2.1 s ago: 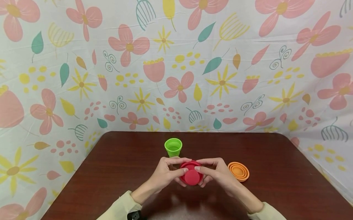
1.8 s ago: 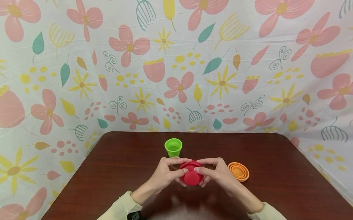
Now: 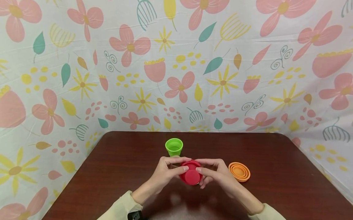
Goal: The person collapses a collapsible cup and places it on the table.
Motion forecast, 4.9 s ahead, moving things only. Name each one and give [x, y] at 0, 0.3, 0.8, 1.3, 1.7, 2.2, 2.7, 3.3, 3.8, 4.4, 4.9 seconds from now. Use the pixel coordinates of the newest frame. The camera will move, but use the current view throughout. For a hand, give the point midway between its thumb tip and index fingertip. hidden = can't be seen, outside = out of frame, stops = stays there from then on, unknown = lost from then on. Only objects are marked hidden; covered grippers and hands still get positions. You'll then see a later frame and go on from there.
red collapsible cup: [191, 172] [191, 173] [191, 173] [191, 171] [191, 169] [191, 168] [192, 167] stops

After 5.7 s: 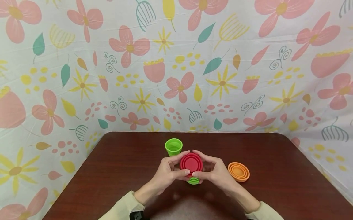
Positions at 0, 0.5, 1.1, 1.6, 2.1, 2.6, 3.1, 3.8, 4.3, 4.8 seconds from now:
red collapsible cup: [191, 164] [192, 164] [194, 163] [192, 163] [193, 162] [193, 162] [193, 161] [194, 162] [197, 160] [201, 154]
left hand: [196, 161] [195, 159] [194, 156] [193, 157] [194, 156] [194, 159] [195, 160] [197, 161] [200, 158] [203, 154]
right hand: [198, 162] [199, 161] [201, 162] [200, 162] [202, 162] [202, 159] [202, 161] [200, 162] [202, 160] [206, 154]

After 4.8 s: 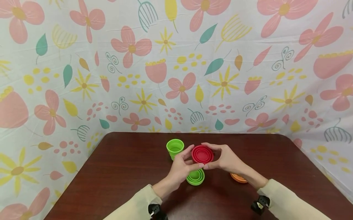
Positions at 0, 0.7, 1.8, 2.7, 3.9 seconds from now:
red collapsible cup: [202, 155] [208, 150] [208, 153] [209, 154] [212, 152]
left hand: [204, 154] [209, 153] [210, 157] [209, 156] [202, 176]
right hand: [207, 155] [213, 149] [213, 153] [216, 153] [210, 176]

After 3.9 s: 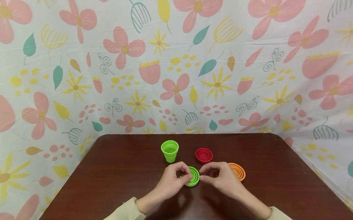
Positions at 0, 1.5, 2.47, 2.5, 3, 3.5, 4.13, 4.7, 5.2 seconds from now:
green collapsible cup: [170, 151] [170, 151] [171, 153] [171, 153] [171, 154] [173, 154] [179, 159] [183, 164] [186, 168]
left hand: [197, 176] [170, 146] [172, 149] [172, 149] [174, 151] [175, 150] [180, 155] [184, 160] [186, 161]
right hand: [205, 176] [183, 149] [181, 149] [181, 149] [180, 151] [182, 151] [188, 154] [193, 160] [196, 162]

